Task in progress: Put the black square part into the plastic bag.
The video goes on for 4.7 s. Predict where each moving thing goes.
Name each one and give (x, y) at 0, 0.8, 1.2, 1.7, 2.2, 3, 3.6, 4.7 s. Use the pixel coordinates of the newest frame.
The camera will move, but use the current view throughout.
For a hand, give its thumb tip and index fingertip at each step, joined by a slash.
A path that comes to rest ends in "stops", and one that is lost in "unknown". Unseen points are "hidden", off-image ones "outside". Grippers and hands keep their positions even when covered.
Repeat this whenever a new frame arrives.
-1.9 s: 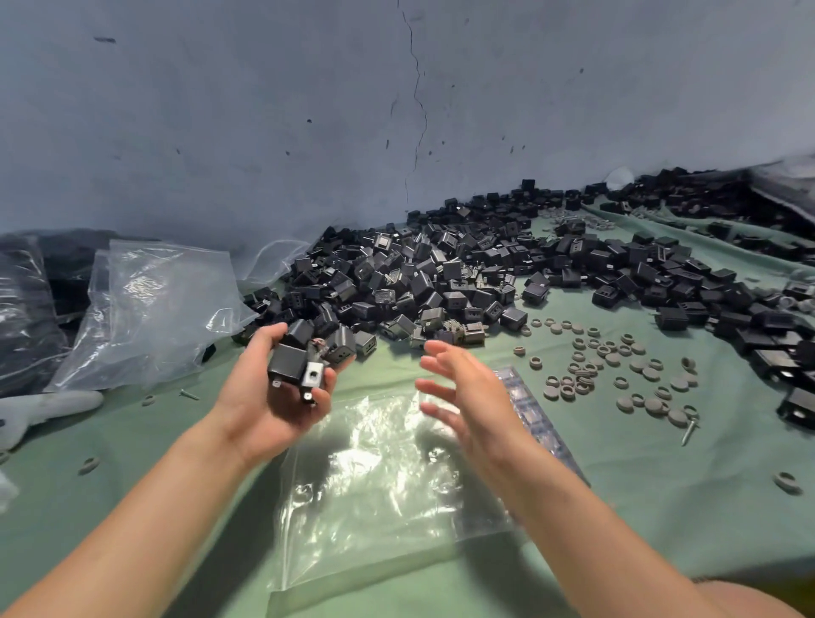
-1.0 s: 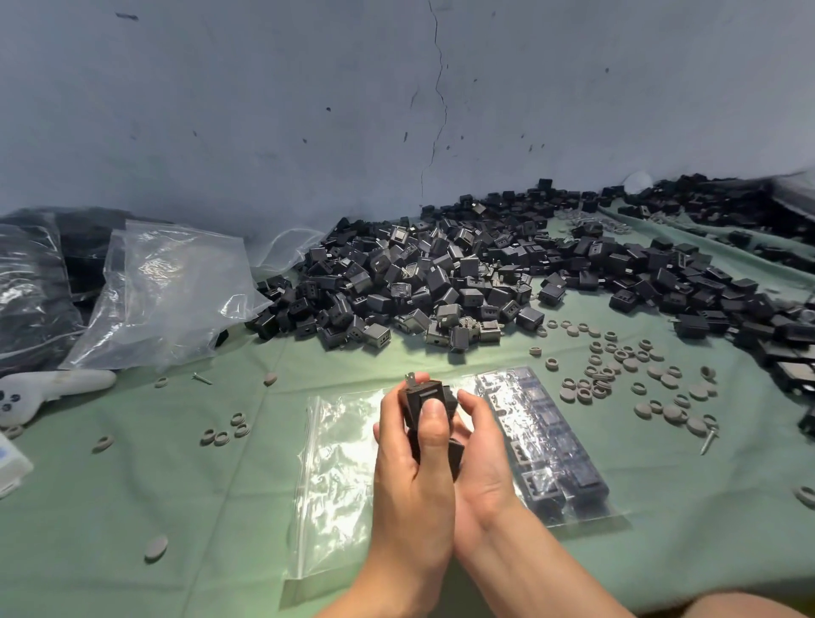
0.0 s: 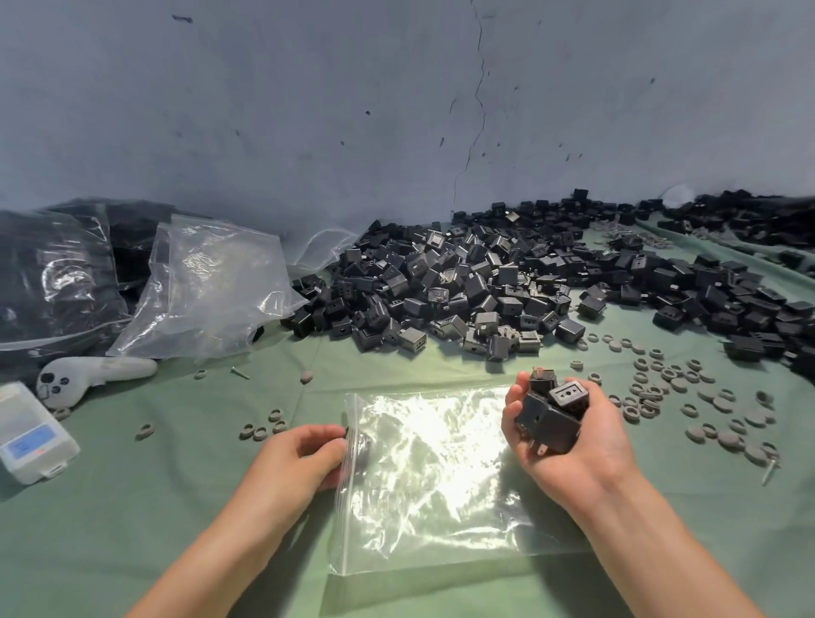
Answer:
clear zip plastic bag: (458, 478) (458, 476) (467, 479) (484, 471) (484, 471) (458, 477) (461, 468) (481, 471)
black square part: (346, 436) (412, 407) stops
black square part: (542, 380) (548, 374) (520, 373) (449, 401) (322, 397) (384, 443) (416, 423) hidden
black square part: (555, 429) (560, 424) (536, 428) (483, 465) (507, 455) (539, 439) (535, 443) (502, 456)
black square part: (569, 396) (576, 392) (545, 393) (475, 422) (501, 405) (541, 397) (537, 399) (511, 410)
black square part: (530, 413) (537, 405) (512, 407) (453, 443) (482, 430) (515, 418) (512, 420) (485, 430)
left hand: (341, 451)/(348, 443) (388, 402)/(390, 381) (374, 413)/(364, 374) (413, 392)/(412, 365) (307, 384)/(317, 377) (353, 415)/(363, 420) (394, 430)/(399, 410) (472, 450)/(471, 416)
right hand: (552, 375)/(526, 368) (560, 369)/(531, 359) (527, 364)/(500, 352) (452, 381)/(429, 390) (480, 379)/(452, 385) (520, 382)/(501, 377) (518, 383)/(498, 379) (504, 385)/(477, 386)

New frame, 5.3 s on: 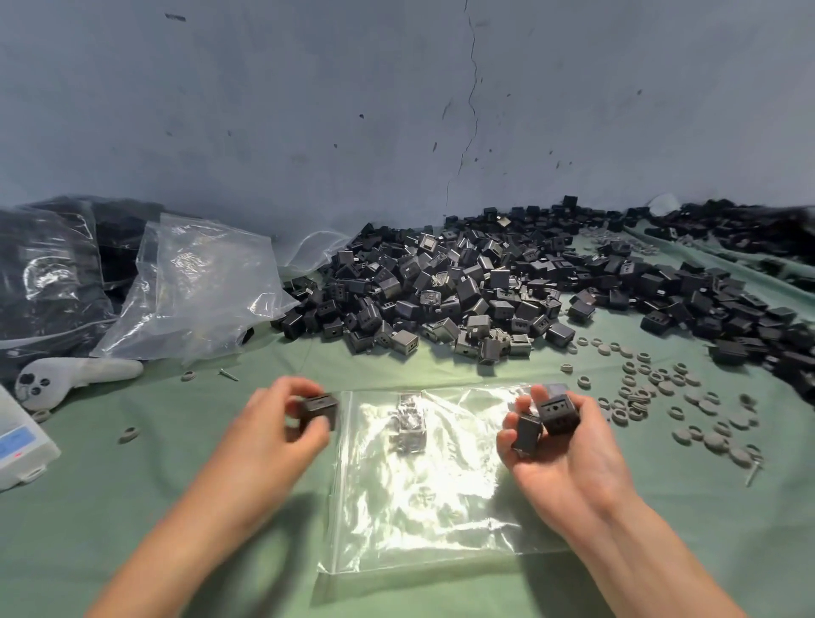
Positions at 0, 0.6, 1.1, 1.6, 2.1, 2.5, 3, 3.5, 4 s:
clear zip plastic bag: (465, 478) (466, 478) (468, 480) (474, 476) (476, 475) (474, 475) (475, 474) (472, 475) (494, 478)
black square part: (318, 410) (352, 480) (366, 485) (409, 456) (418, 459) (411, 462) (418, 453) stops
black square part: (558, 414) (603, 415) (595, 413) (593, 412) (586, 413) (586, 412) (556, 409) (517, 417) (418, 451)
black square part: (527, 433) (571, 434) (563, 431) (563, 431) (556, 433) (555, 431) (530, 433) (507, 456) hidden
left hand: (327, 421)/(329, 399) (339, 485)/(370, 470) (337, 454)/(349, 440) (387, 434)/(399, 425) (388, 434)/(399, 421) (383, 440)/(389, 435) (397, 447)/(401, 438) (330, 450)/(347, 464) (427, 483)/(430, 408)
right hand: (552, 390)/(529, 386) (593, 393)/(573, 387) (587, 390)/(569, 388) (584, 393)/(566, 387) (577, 393)/(556, 387) (577, 392)/(557, 388) (548, 389)/(530, 392) (521, 369)/(488, 409) (385, 436)/(407, 427)

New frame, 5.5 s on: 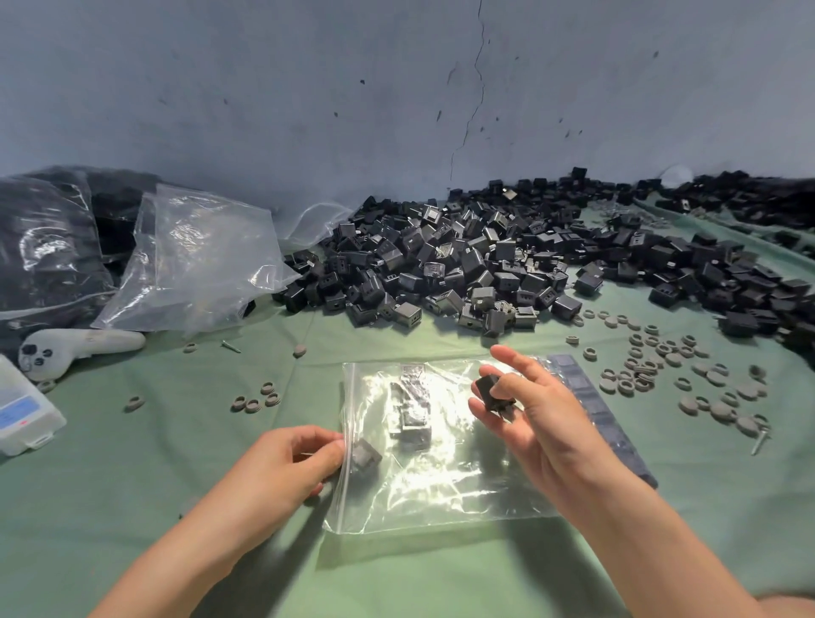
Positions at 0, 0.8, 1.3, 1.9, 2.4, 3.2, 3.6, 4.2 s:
black square part: (363, 456) (408, 451) (420, 448) stops
black square part: (493, 392) (496, 397) (494, 396) (493, 397) (491, 394) (480, 377) (455, 382) (407, 422)
left hand: (344, 445)/(355, 459) (368, 431)/(373, 439) (372, 433)/(376, 436) (370, 430)/(376, 430) (372, 430)/(378, 430) (362, 427)/(374, 437) (301, 376)/(309, 364) (429, 453)/(417, 399)
right hand: (482, 387)/(483, 354) (485, 388)/(483, 357) (484, 390)/(483, 355) (482, 388)/(480, 357) (482, 386)/(480, 358) (487, 352)/(466, 370) (473, 357)/(432, 375) (413, 413)/(405, 392)

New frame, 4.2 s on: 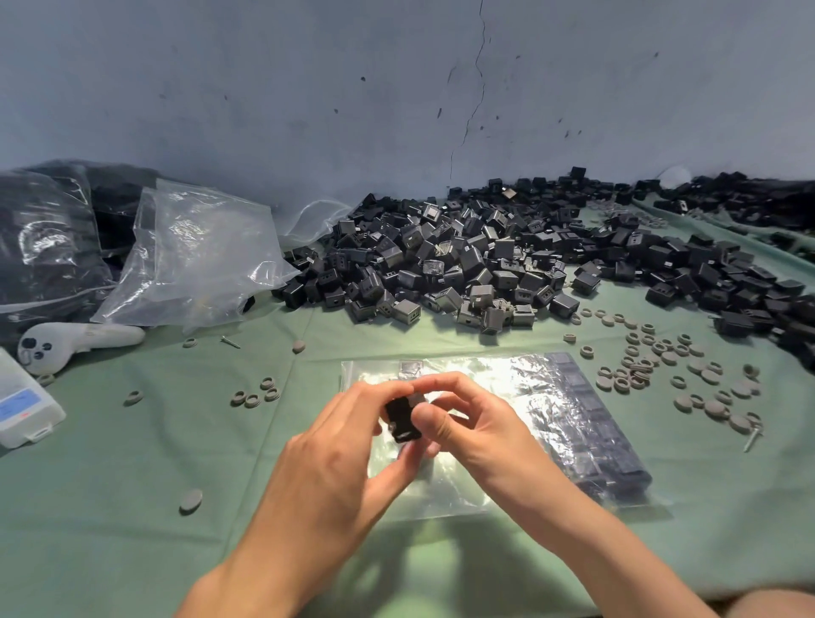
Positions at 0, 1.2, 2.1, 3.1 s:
black square part: (406, 417) (326, 449) (394, 482) (424, 490)
left hand: (427, 447)/(417, 394) (335, 469)/(344, 434) (374, 501)/(388, 464) (406, 511)/(378, 485)
right hand: (412, 407)/(404, 387) (496, 352)/(482, 339) (477, 372)/(459, 362) (419, 446)/(402, 433)

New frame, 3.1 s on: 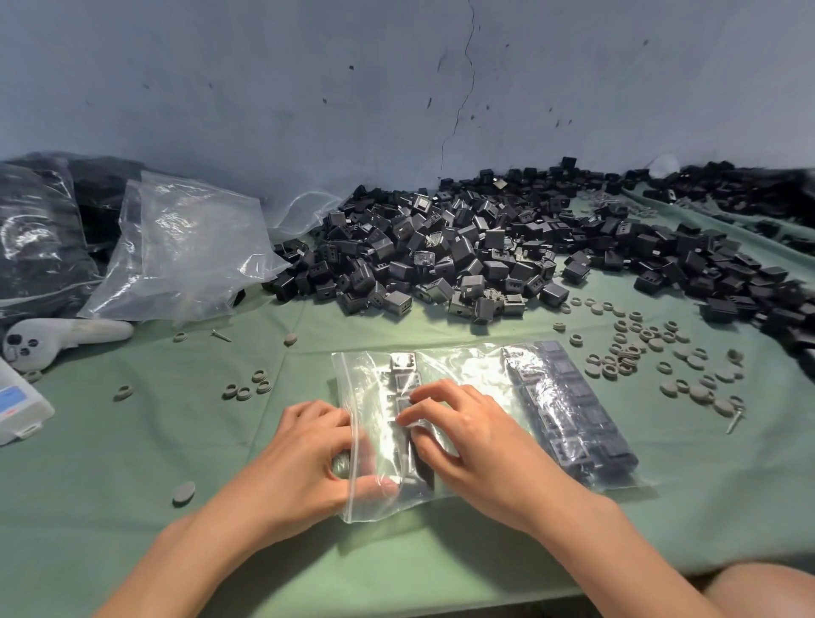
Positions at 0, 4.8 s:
clear zip plastic bag: (478, 427) (514, 415)
right hand: (410, 434)/(393, 422) (334, 442)/(308, 407)

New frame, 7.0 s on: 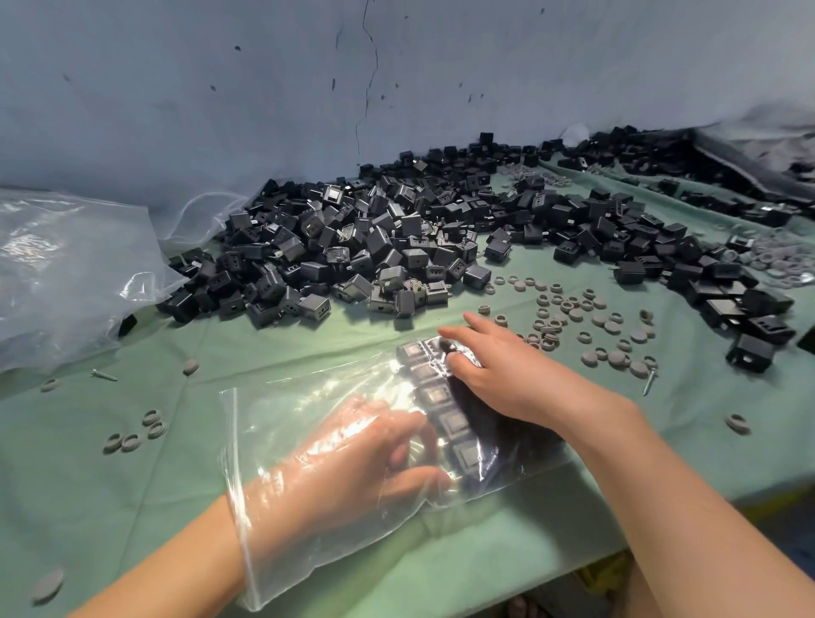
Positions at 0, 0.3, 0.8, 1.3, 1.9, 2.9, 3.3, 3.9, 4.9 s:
clear zip plastic bag: (388, 452) (386, 455) (385, 455) (376, 460) (366, 459) (381, 445) stops
handful of black square parts: hidden hidden hidden hidden hidden (285, 297) (284, 301) (282, 305) (249, 405)
left hand: (460, 477)/(447, 474) (456, 476)/(455, 457) (449, 463)/(434, 476) (198, 436)/(238, 431) (238, 420)/(251, 454) (331, 309)/(293, 282) (320, 316)/(293, 300) (324, 313)/(290, 304) (280, 391)/(298, 397)
right hand: (448, 352)/(436, 322) (444, 361)/(437, 325) (434, 353)/(433, 316) (433, 333)/(425, 304) (386, 378)/(388, 333) (393, 321)/(399, 302) (380, 328)/(384, 307) (389, 311)/(383, 304) (293, 403)/(240, 412)

